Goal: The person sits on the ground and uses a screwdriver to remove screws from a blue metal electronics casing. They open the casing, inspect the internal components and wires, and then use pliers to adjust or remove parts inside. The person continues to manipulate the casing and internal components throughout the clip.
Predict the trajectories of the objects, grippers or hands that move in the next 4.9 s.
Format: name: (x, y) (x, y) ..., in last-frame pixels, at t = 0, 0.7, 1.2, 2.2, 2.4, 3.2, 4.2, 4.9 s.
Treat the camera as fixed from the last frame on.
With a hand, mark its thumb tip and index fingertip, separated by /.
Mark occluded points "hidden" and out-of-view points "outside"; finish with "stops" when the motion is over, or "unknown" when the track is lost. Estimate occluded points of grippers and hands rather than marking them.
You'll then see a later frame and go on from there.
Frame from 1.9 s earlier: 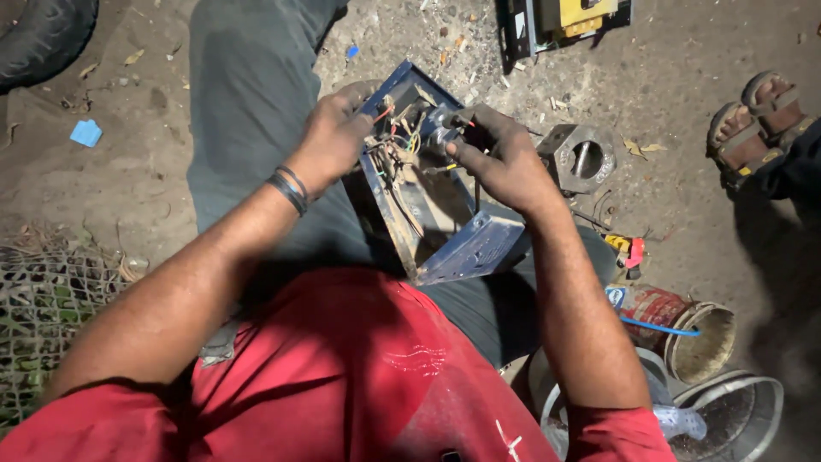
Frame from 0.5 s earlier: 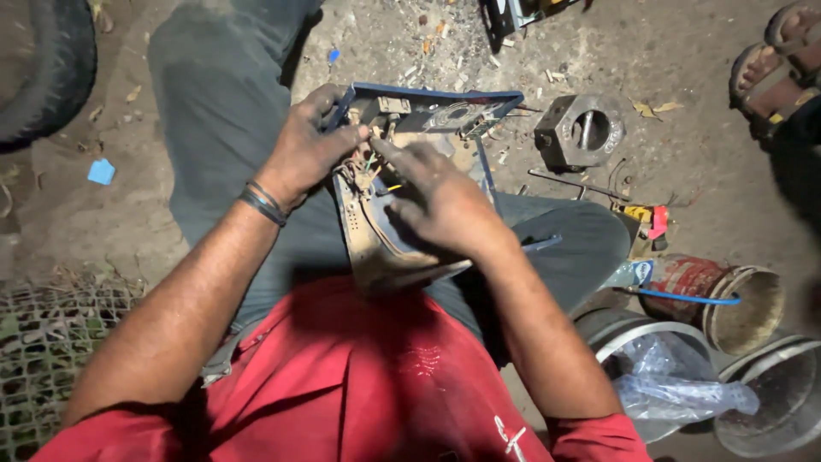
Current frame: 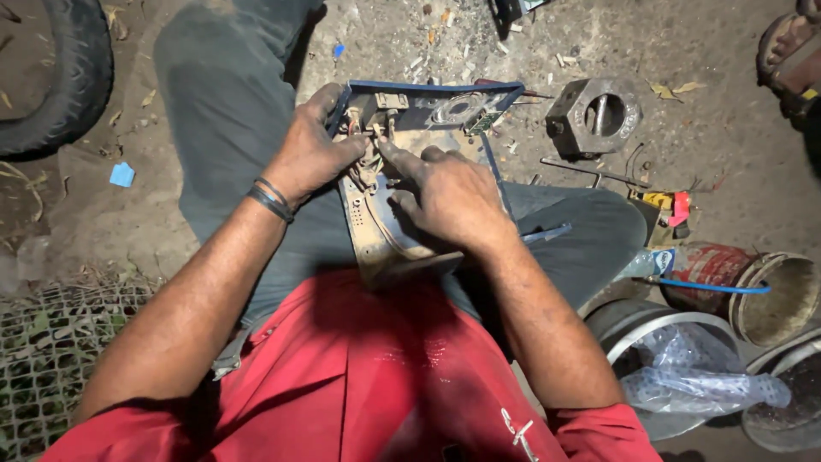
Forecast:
blue metal electronics casing: (417, 177) (425, 183) (427, 180) (423, 184) (426, 188) (435, 181) (427, 183) (427, 188)
bundle of coloured wires: (367, 167) (374, 165) (383, 179) (384, 175) (381, 169) (375, 180) (385, 184) (390, 194)
left hand: (364, 140)/(344, 87) (382, 112)/(362, 87) (401, 148)/(375, 76) (393, 173)/(365, 105) (390, 182)/(364, 105) (361, 165)/(360, 89) (378, 96)/(360, 88) (383, 108)/(363, 105)
right hand: (394, 203)/(384, 148) (387, 138)/(399, 138) (410, 151)/(417, 141) (404, 169)/(416, 166) (398, 180)/(413, 171) (373, 222)/(396, 224) (400, 135)/(385, 142) (401, 141)/(405, 155)

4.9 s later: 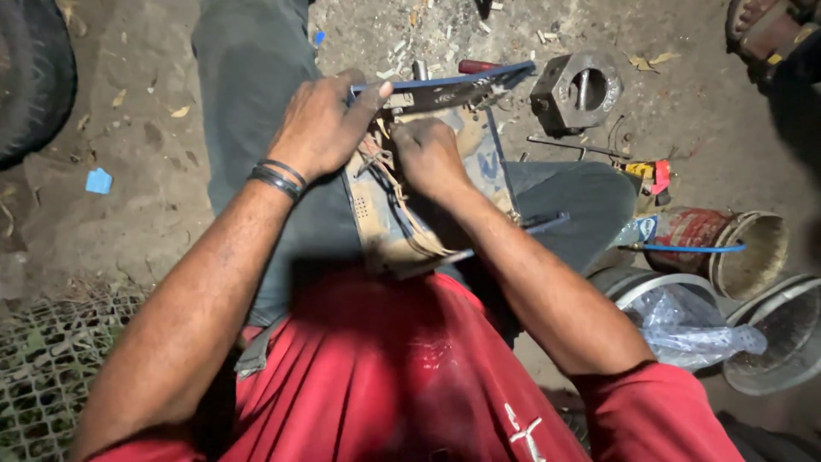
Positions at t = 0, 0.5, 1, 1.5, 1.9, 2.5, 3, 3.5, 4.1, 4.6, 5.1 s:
blue metal electronics casing: (430, 171) (424, 169) (427, 166) (436, 164) (434, 161) (429, 163) (426, 165) (430, 163) (430, 164) (404, 163) (386, 163)
bundle of coloured wires: (390, 180) (370, 179) (383, 186) (385, 181) (382, 184) (371, 149) (370, 145) (460, 152) (475, 156) (760, 340) hidden
left hand: (384, 93)/(360, 91) (380, 89)/(358, 86) (377, 81)/(361, 80) (386, 76)/(365, 86) (381, 79)/(360, 90) (363, 57)/(366, 89) (373, 82)/(360, 106) (379, 70)/(351, 85) (368, 66)/(358, 104) unknown
right hand: (399, 126)/(402, 140) (416, 140)/(423, 135) (387, 131)/(377, 137) (385, 121)/(380, 140) (390, 168)/(397, 187) (358, 156)/(358, 149) (376, 140)/(379, 147) (367, 170)/(379, 185) (498, 125)/(509, 132) outside (633, 299)/(651, 290)

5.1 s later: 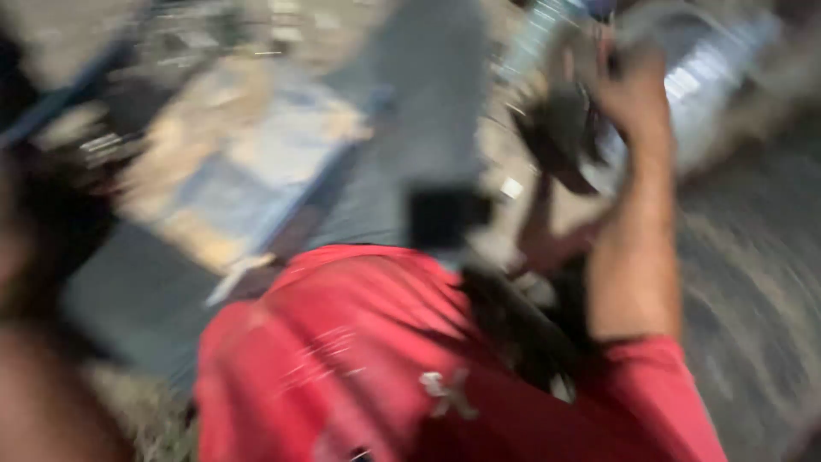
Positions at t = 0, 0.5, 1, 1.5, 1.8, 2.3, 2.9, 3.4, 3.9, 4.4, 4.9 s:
blue metal electronics casing: (224, 160) (203, 147) (198, 146) (198, 154) (194, 153) (212, 142) (252, 118) (172, 55) (143, 98) (111, 108) (143, 80)
small circuit board with red lead: (220, 16) (220, 16) (220, 16) (220, 16) (220, 16) (220, 16) (220, 16) (220, 16) (220, 16) (220, 16) (241, 120)
left hand: (61, 176)/(23, 152) outside/(45, 91) outside/(88, 134) (1, 117)/(90, 141) (27, 128)/(78, 148) (39, 134)/(79, 152) outside (131, 95)/(196, 73) (203, 170)/(211, 126) (176, 160)/(186, 120) (186, 125)/(191, 89)
right hand: (581, 87)/(599, 62) (236, 111)/(249, 81) (144, 218)/(134, 185) (155, 162)/(153, 165) (154, 163)/(152, 164) (123, 190)/(138, 176) (325, 12)/outside (320, 67)/(315, 59) (278, 108)/(273, 79) (304, 113)/(287, 72) (260, 148)/(214, 102)

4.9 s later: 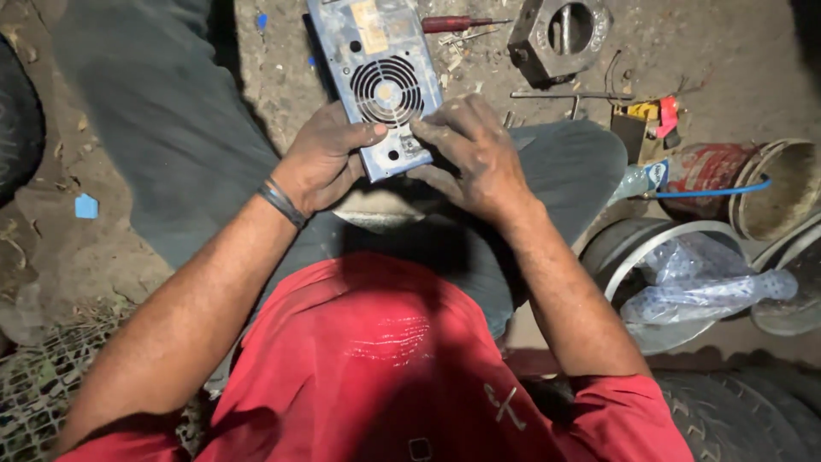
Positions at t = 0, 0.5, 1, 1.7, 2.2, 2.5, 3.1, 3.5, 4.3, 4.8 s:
blue metal electronics casing: (375, 77) (389, 60) (388, 51) (408, 52) (405, 59) (404, 64) (434, 70) (436, 118) (442, 75) (437, 104)
small circuit board with red lead: (413, 141) (413, 123) (414, 115) (420, 140) hidden hidden hidden hidden hidden hidden
left hand: (382, 125)/(397, 100) (388, 103)/(403, 88) (386, 90)/(401, 81) (390, 149)/(402, 143) (535, 229)/(561, 201) (318, 52)/(296, 31) (363, 81)/(360, 61) (371, 99)/(363, 99) (357, 144)/(338, 94) (369, 169)/(315, 72)
right hand: (414, 170)/(414, 122) (413, 156)/(424, 122) (405, 144)/(416, 106) (469, 120)/(481, 93) (441, 123)/(474, 72) (427, 127)/(480, 73) (498, 125)/(510, 112) (506, 118)/(526, 122) (497, 168)/(495, 162) (558, 229)/(557, 131)

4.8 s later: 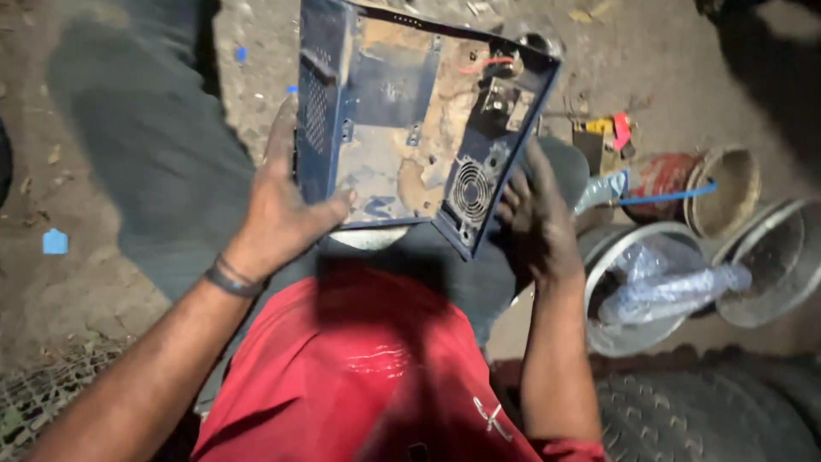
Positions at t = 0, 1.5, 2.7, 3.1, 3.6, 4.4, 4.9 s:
blue metal electronics casing: (410, 126) (431, 121) (356, 116) (355, 114) (357, 113) (387, 123) (370, 131)
left hand: (349, 189)/(294, 100) (375, 177)/(300, 74) (324, 107)/(335, 56) (324, 99)/(333, 52) (333, 105)/(340, 58) (470, 172)/(461, 83) (466, 156)/(437, 93)
right hand: (530, 236)/(522, 147) (494, 176)/(488, 134) (346, 161)/(395, 94) (348, 154)/(398, 85) (345, 163)/(404, 91) (470, 180)/(466, 154) (465, 193)/(458, 146)

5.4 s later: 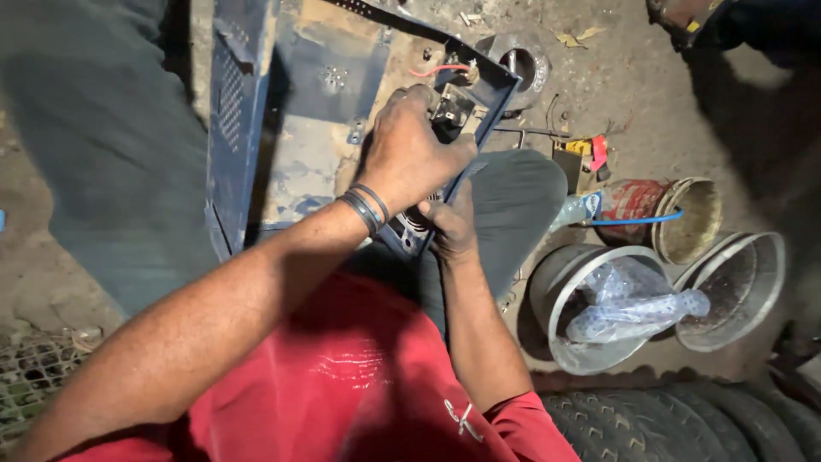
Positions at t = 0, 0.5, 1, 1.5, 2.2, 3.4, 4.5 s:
blue metal electronics casing: (340, 122) (330, 119) (364, 139) (273, 149) (279, 151) (296, 141) (297, 140)
red-handled screwdriver: hidden hidden hidden hidden (411, 66) (340, 88) (348, 79)
left hand: (466, 139)/(437, 110) (458, 139)/(428, 107) (472, 180)/(452, 157) (422, 77)/(398, 19) (258, 93)/(260, 44) (296, 56)/(285, 26) (301, 56)/(296, 25)
right hand: (424, 205)/(422, 160) (413, 201)/(408, 177) (466, 226)/(478, 162) (440, 113)/(437, 48) (379, 57)/(406, 30) (338, 102)/(340, 72) (354, 88)/(354, 65)

